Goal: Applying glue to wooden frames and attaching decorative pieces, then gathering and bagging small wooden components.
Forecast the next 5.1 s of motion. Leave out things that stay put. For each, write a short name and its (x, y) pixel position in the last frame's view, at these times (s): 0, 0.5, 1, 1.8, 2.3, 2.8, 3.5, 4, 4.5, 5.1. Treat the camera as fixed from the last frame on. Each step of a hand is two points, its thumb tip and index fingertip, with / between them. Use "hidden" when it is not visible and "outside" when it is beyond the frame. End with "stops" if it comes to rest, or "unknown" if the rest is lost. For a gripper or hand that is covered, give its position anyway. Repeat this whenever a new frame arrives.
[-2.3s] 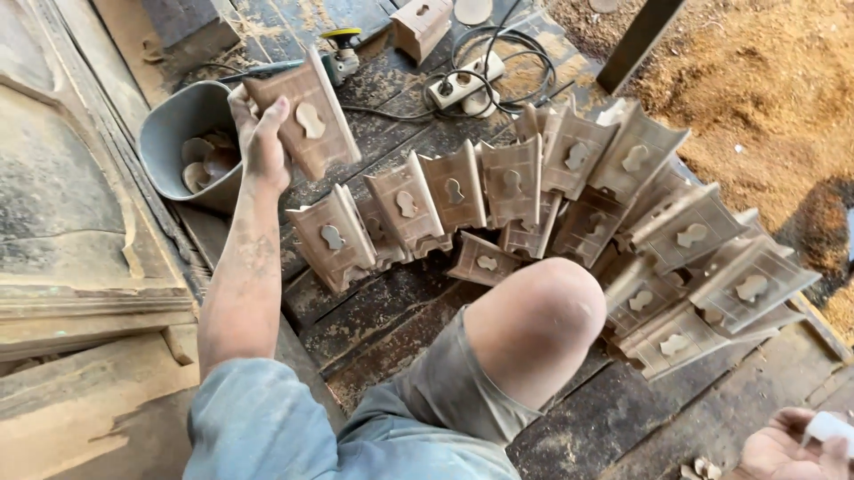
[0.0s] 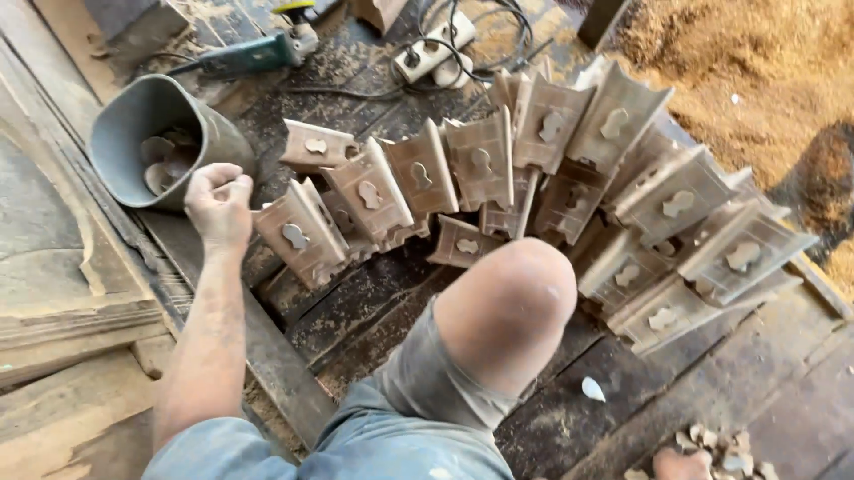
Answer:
carved wooden frame with keyhole cutout: (382, 12) outside outside (496, 132) (752, 432) (722, 444) (699, 434) (692, 432) stops
small wooden decorative piece: hidden hidden hidden (643, 375) outside (713, 476) (695, 457) (688, 453) stops
left hand: (242, 177)/(236, 168) (345, 20)/outside (368, 16)/(365, 15) (425, 119)/(430, 102) (759, 424)/(811, 342) outside/(754, 337) (706, 479)/(739, 344) outside/(743, 358) outside/(744, 354) outside/(739, 354)

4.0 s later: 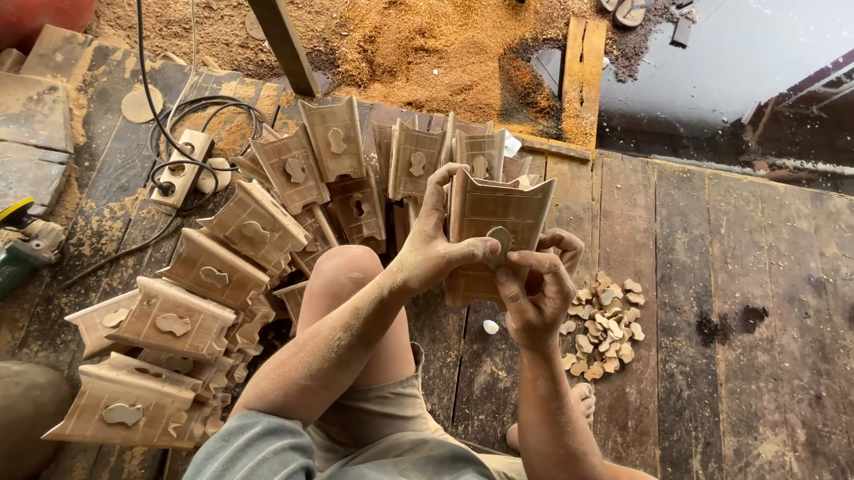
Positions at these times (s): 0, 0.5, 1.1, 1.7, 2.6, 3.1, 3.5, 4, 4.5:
carved wooden frame with keyhole cutout: (496, 233) (498, 236) (499, 236) (495, 235) (476, 235) (467, 268) (475, 275) stops
small wooden decorative piece: (499, 245) (499, 246) (498, 246) (495, 244) (478, 236) (466, 267) (477, 276) stops
white glue bottle: (491, 327) (491, 327) (491, 327) (491, 327) (497, 327) (559, 247) (558, 267) (543, 279) (538, 284)
left hand: (502, 247)/(472, 167) (503, 250)/(470, 165) (503, 253)/(470, 167) (504, 247)/(464, 164) (486, 242)/(441, 171) (474, 265)/(438, 212) (482, 281)/(439, 215) (479, 278)/(433, 211) (481, 278)/(444, 224)
right hand: (500, 262)/(512, 252) (499, 264)/(510, 257) (500, 265)/(510, 260) (504, 262)/(515, 251) (485, 328)/(496, 317) (539, 251)/(566, 234) (564, 277)/(575, 243) (560, 273)/(563, 259) (537, 274)/(550, 268)

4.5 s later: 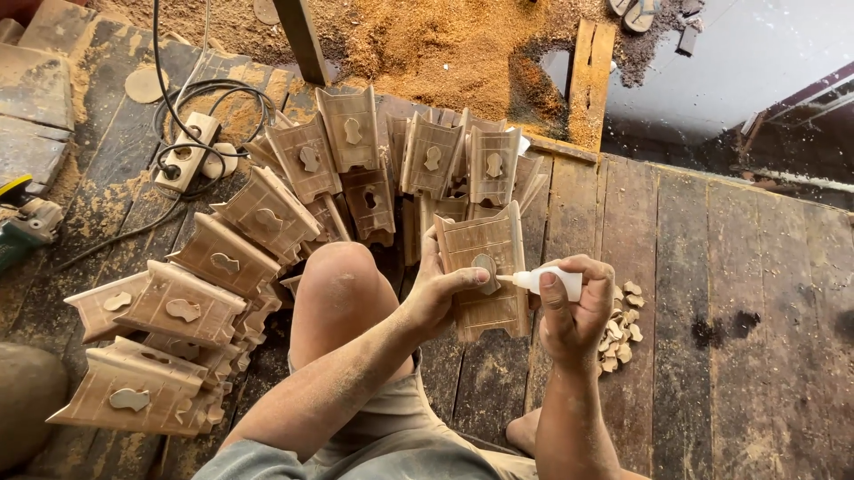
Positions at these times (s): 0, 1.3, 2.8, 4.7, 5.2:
carved wooden frame with keyhole cutout: (483, 272) (491, 275) (489, 286) outside hidden
small wooden decorative piece: (486, 272) (488, 274) (489, 292) outside hidden
white glue bottle: (548, 283) (547, 291) (554, 299) hidden hidden
left hand: (492, 275)/(454, 219) (489, 274)/(466, 230) (481, 297)/(463, 231) outside unknown
right hand: (548, 272)/(561, 267) (545, 275)/(575, 277) (554, 287)/(590, 287) (672, 317)/(685, 305) unknown

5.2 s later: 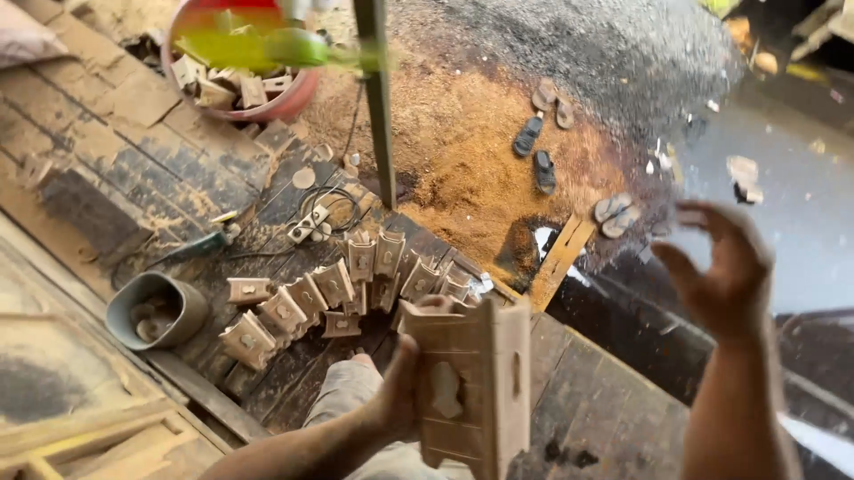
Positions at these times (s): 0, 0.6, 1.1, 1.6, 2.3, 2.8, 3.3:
carved wooden frame with keyhole cutout: (467, 387) (170, 367) (150, 383) (169, 366) (177, 334) (202, 300) (199, 317)
small wooden decorative piece: (446, 389) (158, 368) (139, 386) (156, 372) (165, 337) (193, 303) (188, 317)
clip-on fan with green blades: (287, 47) (304, 72) (353, 73) stops
left hand: (405, 346)/(442, 309) (91, 359)/(152, 345) (75, 398)/(128, 370) (88, 383)/(144, 352) (104, 348)/(149, 329) (135, 305)/(171, 307) (139, 323)/(175, 317)
right hand: (651, 251)/(676, 212) (387, 21)/outside (409, 62)/(380, 61) (394, 65)/(384, 69) (382, 55)/(372, 49) (382, 59)/(379, 51) (384, 61)/(369, 50)

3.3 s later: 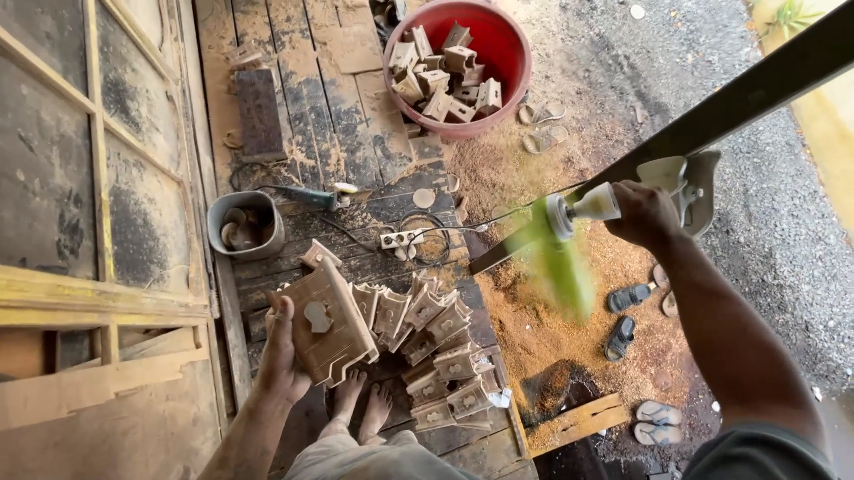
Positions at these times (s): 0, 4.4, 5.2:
clip-on fan with green blades: (579, 211) (694, 216) (681, 243)
left hand: (289, 304)/(306, 300) (328, 246)/(313, 232) (706, 244)/(696, 222)
right hand: (609, 210)/(604, 196) (746, 228)/(771, 189) (771, 231)/(853, 216)

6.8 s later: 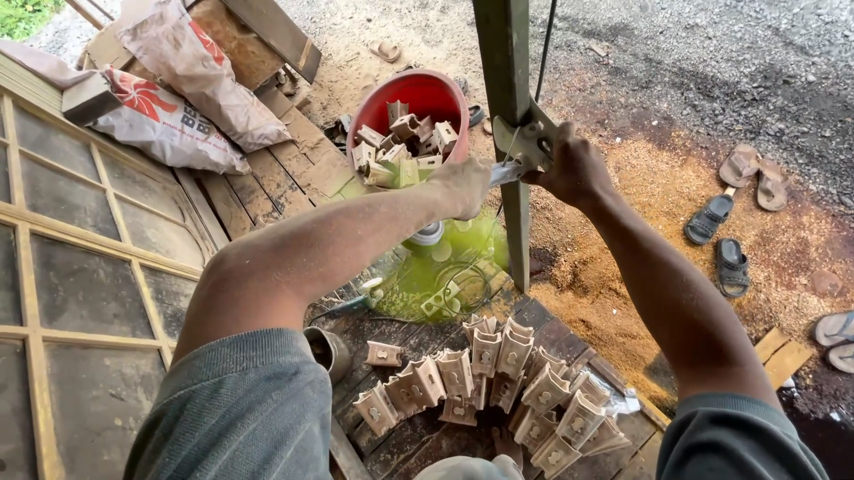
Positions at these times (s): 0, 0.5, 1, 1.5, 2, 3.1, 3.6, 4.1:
clip-on fan with green blades: (432, 227) (433, 231) (432, 230) (423, 233) (424, 232) (415, 243) (435, 241) (443, 260)
left hand: (465, 195)/(472, 186) (472, 201)/(477, 177) (476, 200)/(478, 171) (465, 198)/(476, 175) (463, 202)/(476, 183) (475, 220)/(483, 206) (493, 222)/(477, 203) (512, 209)/(499, 194)
right hand: (519, 177)/(560, 142) (522, 179)/(557, 142) (524, 180)/(560, 145) (520, 190)/(561, 157) (520, 193)/(562, 158) (508, 195)/(545, 163) (521, 188)/(550, 160) (523, 195)/(545, 167)

